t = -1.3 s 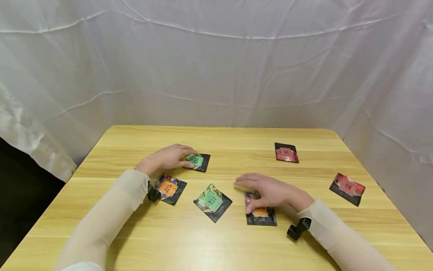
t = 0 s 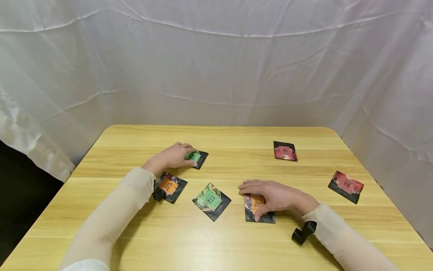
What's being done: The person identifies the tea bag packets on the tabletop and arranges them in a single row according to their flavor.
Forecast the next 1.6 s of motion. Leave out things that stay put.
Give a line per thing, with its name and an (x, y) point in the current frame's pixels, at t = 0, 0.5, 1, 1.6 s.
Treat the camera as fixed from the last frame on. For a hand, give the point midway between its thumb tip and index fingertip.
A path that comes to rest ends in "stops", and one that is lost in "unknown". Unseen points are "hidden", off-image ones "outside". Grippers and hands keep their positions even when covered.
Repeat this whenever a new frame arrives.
green tea bag packet: (195, 159) (191, 157) (183, 155) (174, 152)
left hand: (198, 157) (194, 155) (189, 156) (172, 152)

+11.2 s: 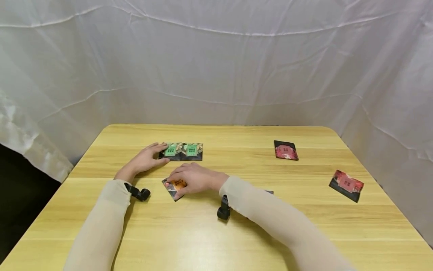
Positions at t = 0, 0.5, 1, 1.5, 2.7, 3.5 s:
orange tea bag packet: (179, 186) (192, 183) (207, 177) (219, 170) (220, 152) (219, 152)
right hand: (171, 190) (184, 187) (200, 180) (212, 172) (212, 151) (213, 149)

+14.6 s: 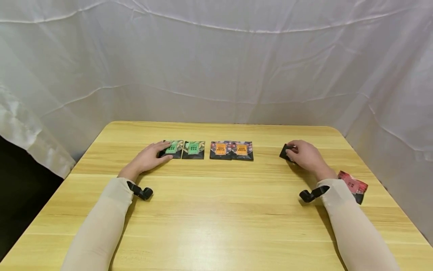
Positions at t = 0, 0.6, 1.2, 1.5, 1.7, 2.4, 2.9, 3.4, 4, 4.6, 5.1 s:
red tea bag packet: (292, 154) (292, 154) (285, 152) (280, 152) (277, 153) (272, 151) stops
right hand: (288, 148) (287, 153) (279, 150) (272, 152) (269, 154) (265, 151) (269, 151) (267, 151) (269, 150) (278, 153) (304, 163)

